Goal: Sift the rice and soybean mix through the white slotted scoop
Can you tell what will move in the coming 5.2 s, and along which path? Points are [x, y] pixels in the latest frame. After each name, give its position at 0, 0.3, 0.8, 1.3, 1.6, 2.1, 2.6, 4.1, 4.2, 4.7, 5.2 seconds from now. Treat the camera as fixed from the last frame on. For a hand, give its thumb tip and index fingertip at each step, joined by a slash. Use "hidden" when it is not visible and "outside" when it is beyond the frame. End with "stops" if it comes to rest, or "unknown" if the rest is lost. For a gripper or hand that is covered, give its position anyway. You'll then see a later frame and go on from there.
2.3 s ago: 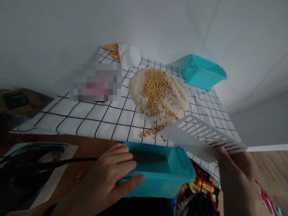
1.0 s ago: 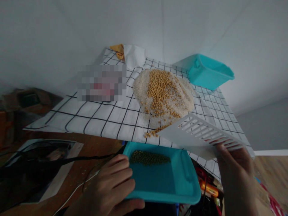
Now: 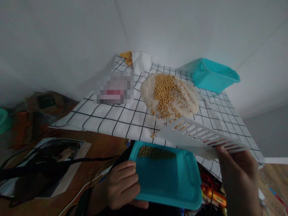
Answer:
white slotted scoop: [199, 137] [197, 138] [204, 139] [211, 132] [223, 133] [223, 139] [215, 139] [232, 136] [230, 135] [213, 125] [228, 136]
teal rectangular plastic bin: [164, 174] [161, 170] [162, 170] [161, 169] [162, 168] [163, 168] [163, 167] [165, 164] stops
left hand: [148, 202]/[131, 195] [146, 192]/[128, 184] [146, 193]/[129, 186] [145, 194]/[131, 186] [146, 191]/[131, 185] [148, 188]/[132, 186] [148, 186]/[133, 185] [151, 173]/[140, 180] [151, 173]/[140, 180] [152, 176]/[140, 179] [150, 172]/[139, 180]
right hand: [215, 147]/[213, 144] [213, 147]/[214, 139] [219, 147]/[217, 144] [227, 141]/[229, 138] [243, 144]/[246, 142] [242, 149]/[246, 144] [231, 149]/[232, 147] [249, 146]/[253, 149] [247, 145]/[251, 148] [230, 132]/[228, 132] [248, 146]/[250, 146]

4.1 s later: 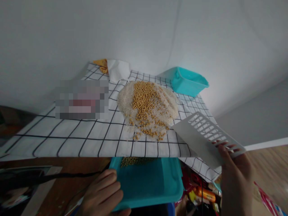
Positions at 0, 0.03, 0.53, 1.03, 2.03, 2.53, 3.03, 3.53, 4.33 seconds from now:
white slotted scoop: [206, 138] [204, 138] [188, 130] [202, 138] [200, 145] [200, 148] [196, 149] [200, 143] [183, 134]
right hand: [219, 146]/[223, 148] [217, 145]/[221, 147] [202, 136]/[202, 135] [217, 146]/[219, 146] [215, 153]/[217, 155] [215, 155]/[215, 155] [212, 156]/[210, 152] [215, 151]/[217, 151] [198, 141]/[199, 140]

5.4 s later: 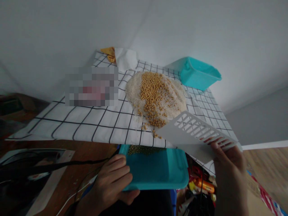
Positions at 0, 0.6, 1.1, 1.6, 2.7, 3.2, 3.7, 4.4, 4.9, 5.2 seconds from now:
white slotted scoop: [196, 136] [194, 138] [192, 138] [210, 132] [188, 129] [199, 134] [208, 139] [207, 143] [206, 145] [201, 147]
right hand: [211, 141]/[212, 140] [211, 144]/[210, 142] [207, 144]/[207, 142] [224, 140]/[227, 141] [205, 134]/[206, 135] [216, 140]/[217, 142] [224, 146]/[227, 148] [224, 148]/[225, 148] [223, 149]/[222, 150] [219, 151]/[218, 149]

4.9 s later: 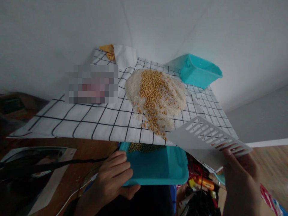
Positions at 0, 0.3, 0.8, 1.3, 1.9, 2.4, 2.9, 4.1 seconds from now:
white slotted scoop: [206, 142] [201, 145] [204, 139] [200, 138] [204, 140] [208, 140] [208, 139] [203, 136]
right hand: [223, 146]/[222, 147] [219, 149]/[218, 146] [220, 144]/[222, 146] [217, 143]/[217, 143] [221, 145]/[221, 147] [225, 146]/[225, 147] [225, 144]/[226, 147] [218, 142]/[220, 143]

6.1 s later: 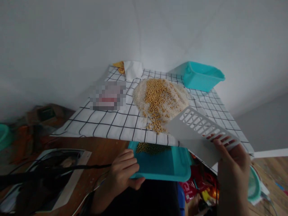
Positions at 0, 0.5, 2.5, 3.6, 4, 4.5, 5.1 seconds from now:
white slotted scoop: [200, 135] [195, 129] [186, 122] [190, 132] [194, 133] [205, 145] [197, 152]
teal rectangular plastic bin: [158, 161] [157, 165] [156, 179] [154, 170] stops
left hand: [146, 175]/[133, 179] [147, 180]/[134, 182] [137, 188]/[138, 193] [135, 181]/[140, 182] [136, 180]/[140, 182] [134, 181]/[139, 183] [134, 182]/[138, 185]
right hand: [214, 139]/[216, 140] [215, 136]/[214, 132] [204, 123]/[201, 117] [208, 137]/[207, 132] [216, 143]/[214, 137] [230, 164]/[228, 157] [221, 166]/[219, 160]

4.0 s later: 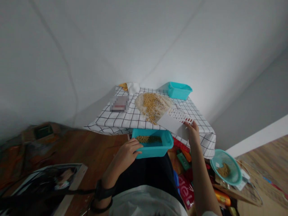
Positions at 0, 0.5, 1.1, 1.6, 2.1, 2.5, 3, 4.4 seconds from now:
white slotted scoop: [175, 121] [179, 124] [175, 128] [174, 128] [172, 128] [171, 128] [172, 129] [167, 126]
teal rectangular plastic bin: [152, 143] [152, 143] [151, 143] [151, 143] [151, 142] [150, 142] [149, 142] [145, 141]
left hand: [141, 151]/[144, 151] [140, 151]/[143, 151] [140, 152]/[143, 152] [140, 152]/[143, 152] [140, 152]/[142, 152] [140, 152]/[142, 151] [139, 152]/[141, 152] [136, 150]/[137, 151]
right hand: [185, 122]/[186, 121] [191, 129]/[192, 129] [187, 131]/[187, 130] [184, 130]/[185, 129] [183, 129]/[183, 128] [181, 129]/[181, 128] [182, 129]/[183, 128] [177, 127]/[178, 128]

